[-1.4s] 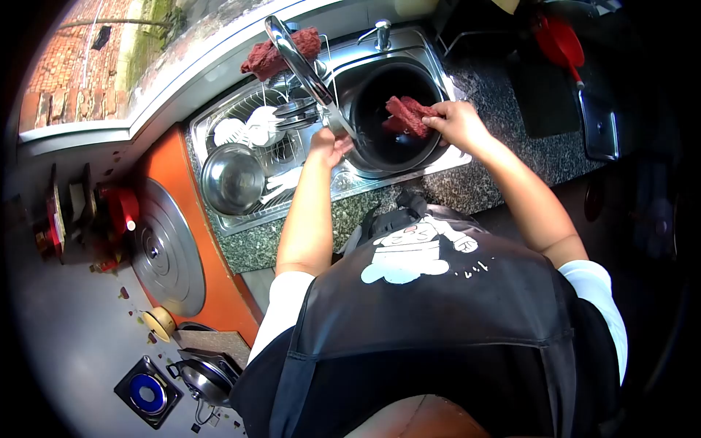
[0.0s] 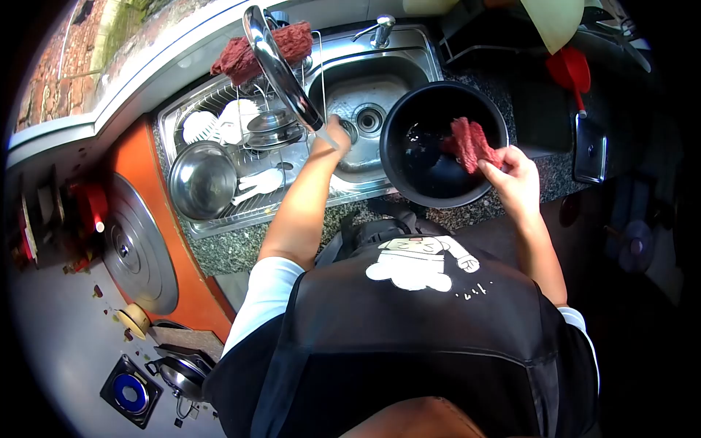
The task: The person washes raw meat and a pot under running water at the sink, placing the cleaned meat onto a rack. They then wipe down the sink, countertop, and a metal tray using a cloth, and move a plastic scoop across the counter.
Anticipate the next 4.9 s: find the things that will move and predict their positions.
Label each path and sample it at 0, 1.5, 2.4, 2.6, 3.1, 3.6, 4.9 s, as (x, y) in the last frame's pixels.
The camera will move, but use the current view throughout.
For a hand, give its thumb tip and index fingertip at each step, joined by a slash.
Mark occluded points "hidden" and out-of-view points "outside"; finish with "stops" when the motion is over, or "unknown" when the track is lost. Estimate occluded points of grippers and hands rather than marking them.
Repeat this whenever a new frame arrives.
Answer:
black round pot: (444, 145) (369, 122) (371, 129) (371, 130) (382, 132) (381, 128) (368, 127)
dark red dishcloth: (470, 145) (359, 133) (344, 137) (357, 136) (380, 134) (388, 111) (365, 139)
left hand: (339, 131)/(336, 116) (359, 161)/(361, 160) (356, 162)/(362, 159) (361, 165)/(364, 161) (367, 165)/(360, 151) (364, 161)/(359, 153) (343, 155)/(329, 139)
right hand: (482, 166)/(488, 163) (348, 126)/(358, 109) (351, 119)/(348, 118) (361, 115)/(364, 113) (378, 132)/(374, 127) (413, 87)/(415, 83) (369, 95)/(346, 83)

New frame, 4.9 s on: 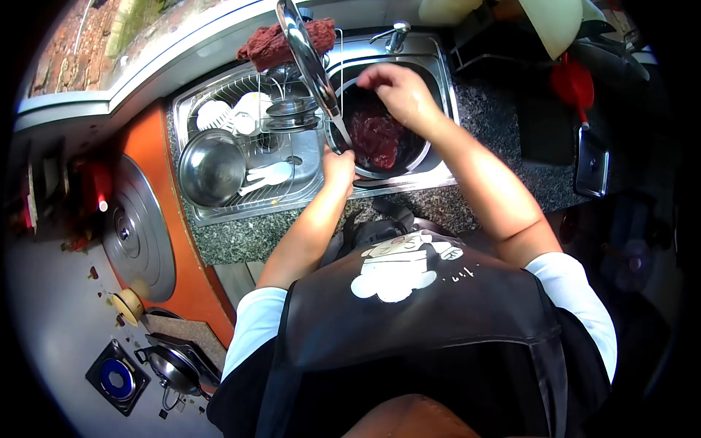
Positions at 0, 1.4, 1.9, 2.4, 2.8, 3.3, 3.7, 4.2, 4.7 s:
black round pot: (379, 126) (410, 114) (403, 121) (412, 132) (406, 118) (407, 123) (401, 120) (383, 114) (403, 132)
dark red dishcloth: (376, 137) (388, 138) (426, 145) hidden hidden hidden (377, 152) (430, 149) (424, 83)
left hand: (353, 151)/(341, 135) (375, 140)/(369, 122) (371, 147)/(364, 128) (369, 143)/(366, 125) (368, 135)/(367, 118) (367, 136)/(364, 120) (365, 135)/(363, 122) (360, 149)/(359, 147) (366, 161)/(366, 159)
right hand: (383, 92)/(362, 80) (385, 151)/(389, 134) (423, 150)/(427, 140) (394, 110)/(383, 107) (420, 148)/(423, 145) (379, 122)/(381, 106) (365, 144)/(366, 157) (424, 179)/(429, 161) (420, 73)/(410, 66)

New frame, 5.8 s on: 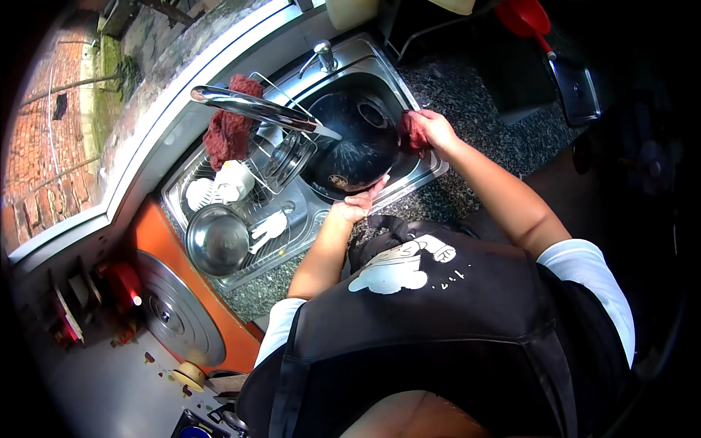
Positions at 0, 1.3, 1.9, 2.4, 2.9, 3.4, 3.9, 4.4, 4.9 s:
black round pot: (350, 145) (341, 158) (341, 154) (385, 153) (411, 154) (345, 163) (227, 233) (242, 218) (239, 231)
dark red dishcloth: (413, 132) (420, 140) (414, 140) hidden hidden hidden (412, 167) (394, 164) (374, 167)
left hand: (359, 176)/(381, 171) (322, 195)/(310, 176) (318, 192)/(307, 175) (358, 181)/(369, 179) (373, 164)/(387, 163) (312, 217)/(326, 198) (255, 257)/(268, 241) (258, 249)/(273, 236) (243, 284)/(241, 267)
right hand: (411, 112)/(407, 118) (425, 121)/(419, 121) (415, 122)/(410, 122) (420, 124)/(413, 129) (427, 138)/(418, 142) (424, 142)/(414, 146) (415, 145)/(408, 152) (394, 144)/(390, 155) (365, 149)/(364, 163)

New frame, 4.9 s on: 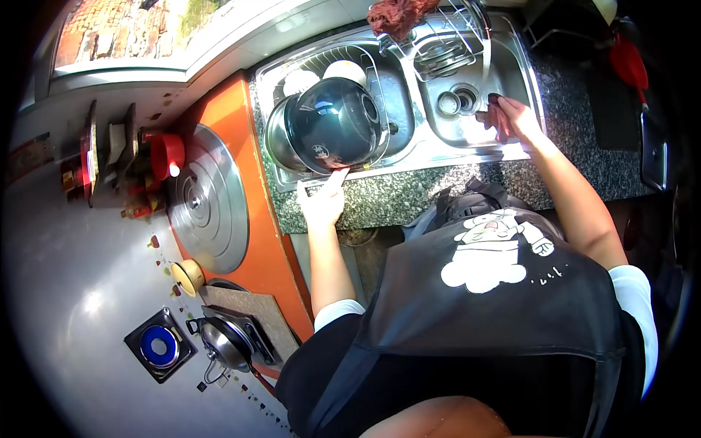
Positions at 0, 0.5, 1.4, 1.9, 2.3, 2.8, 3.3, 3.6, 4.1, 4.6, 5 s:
dark red dishcloth: (498, 116) (500, 89) (483, 94) (483, 86) (478, 96) (482, 93) (487, 98) (477, 96) (486, 101) (493, 108) (506, 126)
left hand: (317, 177)/(320, 162) (406, 140)/(403, 135) (462, 90)/(461, 91) (473, 84)/(475, 89) (465, 78)/(481, 82) (467, 81)/(489, 97) (493, 98)/(495, 110) (471, 107)/(464, 91) (470, 88)/(479, 88) (540, 138)/(542, 133) (526, 175)/(524, 170)
right hand: (497, 96)/(490, 109) (495, 62)/(488, 67) (494, 85)/(488, 78) (484, 100)/(476, 72) (481, 107)/(481, 102) (488, 55)/(485, 58) (474, 74)/(476, 75) (470, 80)/(470, 80) (498, 87)/(502, 90) (501, 133)/(492, 131) (485, 141)/(483, 135)

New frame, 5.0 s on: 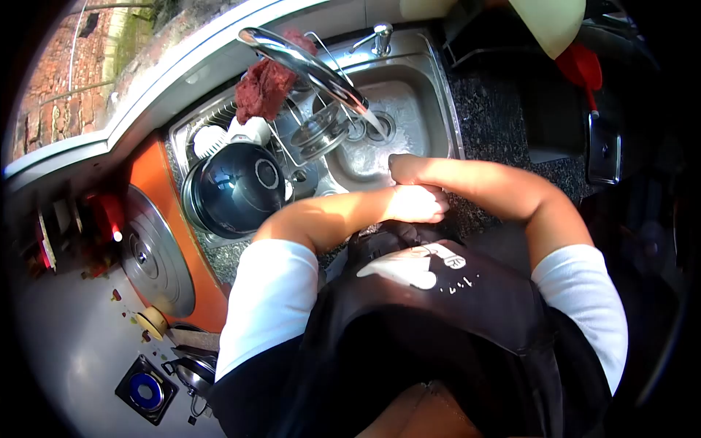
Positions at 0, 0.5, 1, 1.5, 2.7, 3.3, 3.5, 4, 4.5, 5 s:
dark red dishcloth: (403, 178) (420, 192) (480, 181) (513, 204) (480, 202) (475, 202) (474, 201) (464, 191) (435, 188) (425, 203)
round metal sink strainer: (355, 130) (355, 130) (355, 130) (355, 126) (372, 133) (375, 135) (378, 128) stops
left hand: (435, 221)/(434, 215) (400, 213)/(398, 186) (312, 141)/(309, 137) (360, 150)/(359, 140) (393, 161)/(389, 136) (392, 162)/(388, 142) (391, 165)/(389, 143) (289, 118)/(265, 119) (393, 206)/(394, 180) (444, 250)/(448, 222)
right hand: (398, 175)/(396, 168) (454, 198)/(434, 179) (509, 178)/(475, 175) (533, 200)/(509, 191) (500, 190)/(481, 183) (494, 187)/(474, 180) (492, 185)/(472, 178) (491, 186)/(466, 175) (458, 220)/(446, 193) (446, 251)/(454, 231)

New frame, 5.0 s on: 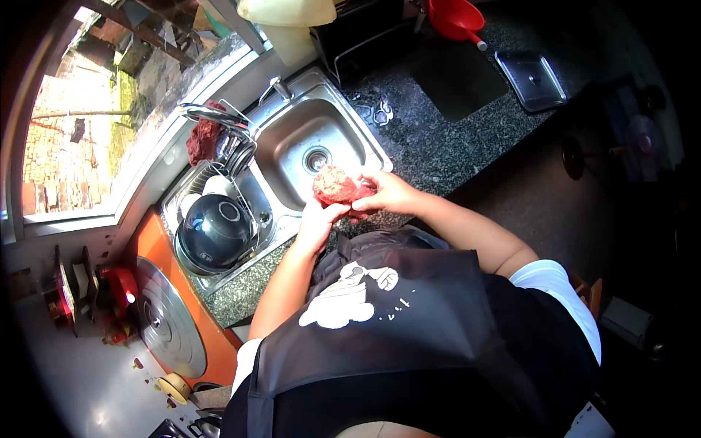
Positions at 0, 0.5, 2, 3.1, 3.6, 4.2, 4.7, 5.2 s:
dark red dishcloth: (343, 187) (378, 191) (376, 88) (376, 123) stops
black ribbed drip tray: hidden hidden hidden (373, 64) (374, 64) (393, 91) (325, 118) (313, 147)
left hand: (347, 204)/(348, 184) (323, 193)/(323, 189) (293, 224)/(297, 222) (297, 227)/(303, 227) (300, 235)/(305, 235) (309, 235)/(313, 227) (302, 234)/(309, 235) (276, 201)/(295, 205)
right hand: (355, 207)/(357, 189) (425, 184)/(417, 176) (352, 88)/(390, 70) (369, 64)/(371, 74) (375, 64)/(376, 71) (410, 99)/(411, 110) (351, 129)/(355, 129) (349, 146)/(345, 142)

